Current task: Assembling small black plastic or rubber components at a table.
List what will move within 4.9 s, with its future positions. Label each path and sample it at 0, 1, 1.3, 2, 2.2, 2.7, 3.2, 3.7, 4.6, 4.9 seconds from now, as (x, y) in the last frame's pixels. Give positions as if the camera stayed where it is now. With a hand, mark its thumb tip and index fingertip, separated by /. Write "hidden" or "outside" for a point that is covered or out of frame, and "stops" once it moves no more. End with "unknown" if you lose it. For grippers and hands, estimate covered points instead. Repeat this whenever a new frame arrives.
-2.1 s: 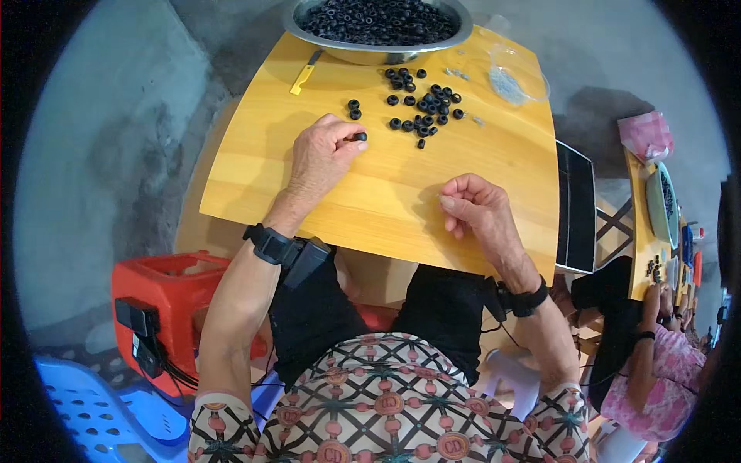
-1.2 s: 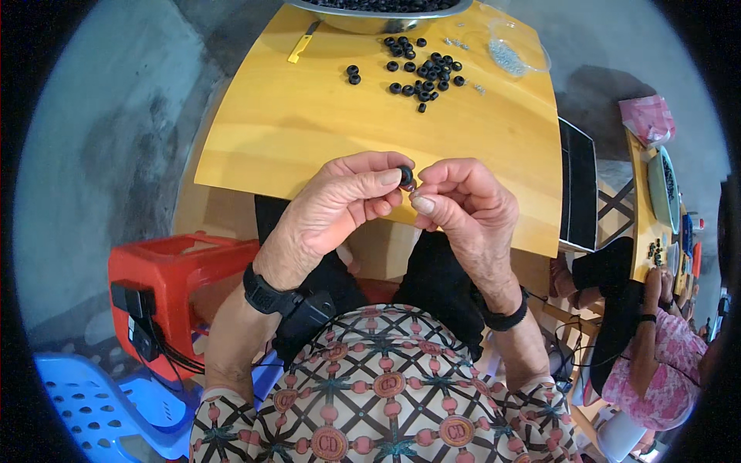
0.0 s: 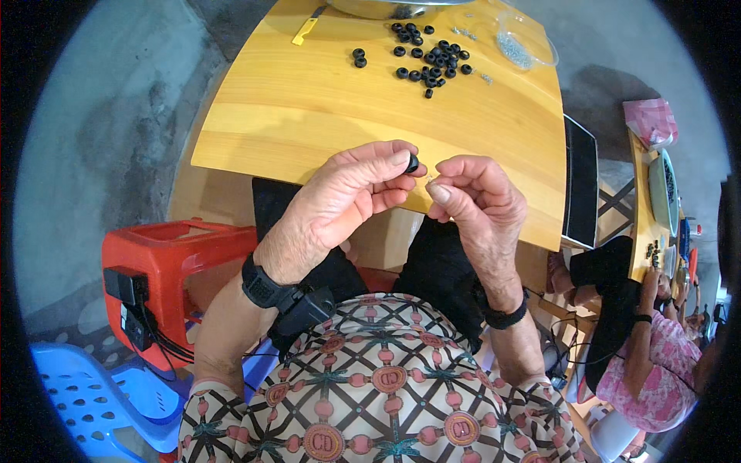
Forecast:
round black plastic shell: (411, 163) (415, 199) (399, 183) (379, 172) (383, 172) (395, 190) (398, 203) (395, 201) (398, 205) (403, 208)
small black plastic plunger: (428, 94) (428, 94) (428, 94) (431, 100) (434, 125) (419, 206) (427, 220) (424, 230) (418, 224) (414, 221)
tiny metal spring: (431, 179) (409, 183) (402, 185) (381, 175) (384, 175) (397, 193) (400, 207) (397, 206) (401, 208) hidden
left hand: (394, 157)/(410, 150) (399, 194)/(414, 195) (378, 179)/(397, 176) (358, 168)/(377, 164) (361, 169)/(381, 163) (373, 188)/(390, 180) (376, 202)/(395, 191) (369, 201)/(387, 192) (375, 205)/(392, 194) (381, 210)/(399, 199)
right hand: (436, 188)/(443, 170) (415, 208)/(420, 199) (407, 188)/(406, 164) (436, 105)/(434, 100) (441, 130)/(441, 122) (412, 220)/(430, 194) (426, 226)/(425, 200) (428, 227)/(429, 219) (423, 231)/(422, 211) (419, 229)/(419, 214)

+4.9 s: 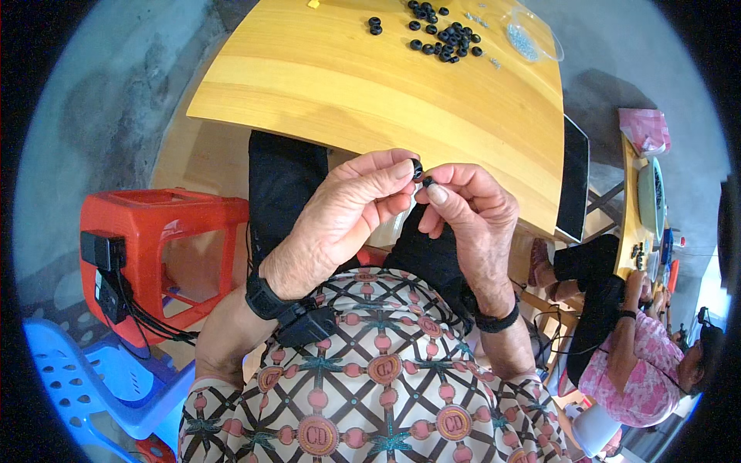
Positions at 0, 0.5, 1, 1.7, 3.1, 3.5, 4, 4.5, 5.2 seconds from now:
round black plastic shell: (416, 168) (420, 172) (420, 178) (416, 191) (451, 219) (461, 228) (466, 231) (462, 214) (442, 232)
small black plastic plunger: (427, 182) (426, 184) (426, 187) (419, 200) (458, 231) (473, 241) (480, 247) hidden hidden
left hand: (395, 166)/(411, 160) (401, 171)/(415, 162) (408, 179)/(417, 166) (401, 188)/(411, 178) (444, 214)/(445, 217) (459, 228)/(452, 247) (462, 233)/(460, 246) (463, 220)/(458, 236) (442, 224)/(428, 249)
right hand: (431, 190)/(430, 176) (430, 192)/(431, 178) (431, 193)/(435, 180) (420, 207)/(427, 182) (444, 242)/(446, 203) (461, 258)/(457, 210) (477, 257)/(461, 207) (470, 242)/(461, 201) (431, 243)/(445, 213)

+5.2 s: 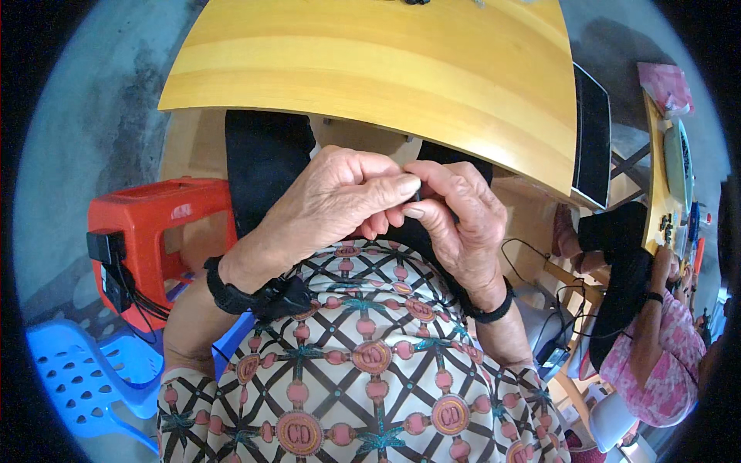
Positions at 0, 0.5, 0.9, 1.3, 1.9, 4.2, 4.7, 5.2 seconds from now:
round black plastic shell: (416, 191) (423, 267) hidden hidden hidden (426, 76) (414, 76) (415, 75)
left hand: (413, 181)/(402, 212) (410, 267)/(381, 293) (413, 404)/(435, 387) (426, 357)/(432, 334) (392, 388)/(410, 373) (421, 86)/(407, 103) (405, 86)/(406, 75) (406, 87)/(406, 75)
right hand: (405, 205)/(418, 167) (410, 292)/(413, 247) (424, 408)/(437, 381) (422, 358)/(432, 323) (417, 397)/(407, 371) (418, 101)/(431, 71) (420, 79)/(429, 76) (422, 79)/(426, 80)

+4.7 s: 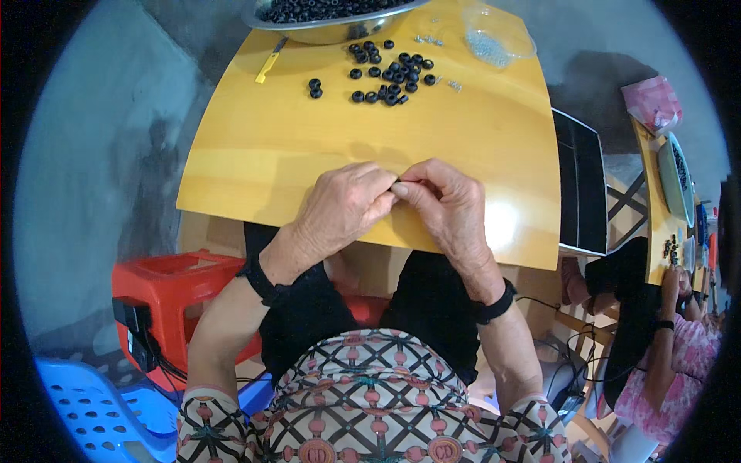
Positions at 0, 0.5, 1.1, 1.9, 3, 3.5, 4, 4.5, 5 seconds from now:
round black plastic shell: (396, 184) (397, 182) (384, 172) (375, 170) hidden hidden (371, 201) (389, 253) (412, 255)
left hand: (390, 194)/(389, 184) (391, 194)/(389, 183) (378, 179)/(379, 173) (374, 176)/(373, 170) (373, 180)/(364, 163) (370, 176)/(365, 175) (368, 202)/(369, 223) (375, 242)/(379, 271) (379, 247)/(385, 267)
right hand: (402, 187)/(409, 182) (404, 186)/(408, 185) (393, 170)/(402, 171) (389, 165)/(391, 166) (294, 134)/(303, 152) (300, 119)/(308, 150) (369, 231)/(372, 185) (382, 275)/(386, 236) (413, 275)/(422, 237)

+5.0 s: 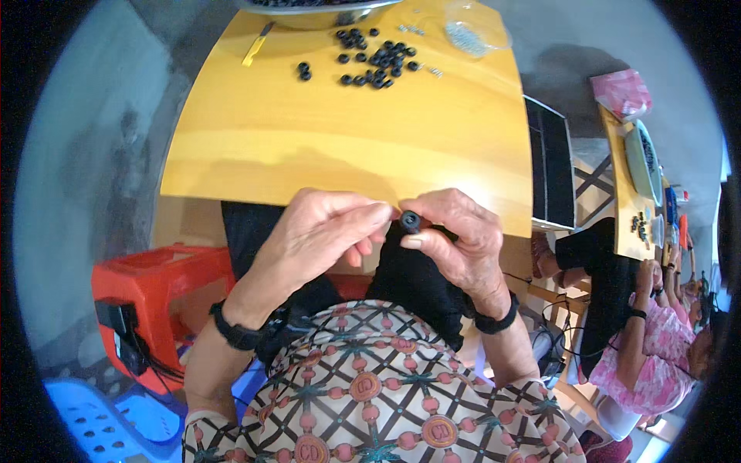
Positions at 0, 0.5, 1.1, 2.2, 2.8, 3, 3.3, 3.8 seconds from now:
left hand: (383, 213)/(384, 234) (314, 411)/(366, 394) (142, 423)/(147, 413) outside (330, 2)/outside (342, 14)/outside (343, 18)/(346, 4) outside
right hand: (411, 240)/(419, 204) (555, 187)/(555, 177) (533, 173)/(532, 168) (461, 179)/(461, 164) stops

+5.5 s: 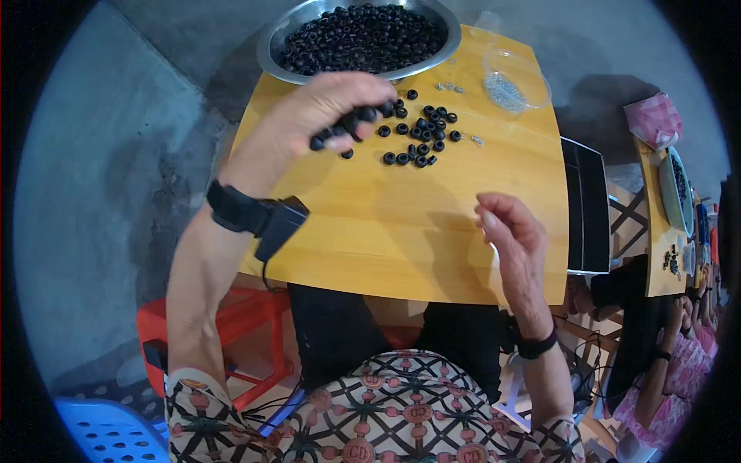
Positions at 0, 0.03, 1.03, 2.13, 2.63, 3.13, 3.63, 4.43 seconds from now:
handful of black plastic parts: (352, 123) (357, 136) (393, 126) (387, 139) (392, 135) (371, 135) stops
left hand: (387, 89)/(388, 97) (393, 102)/(392, 108) (412, 157)/(412, 130) (378, 156)/(390, 133) (389, 145)/(394, 122) (317, 179)/(313, 153) stops
right hand: (485, 225)/(482, 211) (482, 216)/(480, 199) (447, 199)/(446, 171) (483, 250)/(483, 225) (481, 251)/(483, 228) (483, 248)/(484, 227) (497, 171)/(492, 153) (493, 158)/(492, 152)

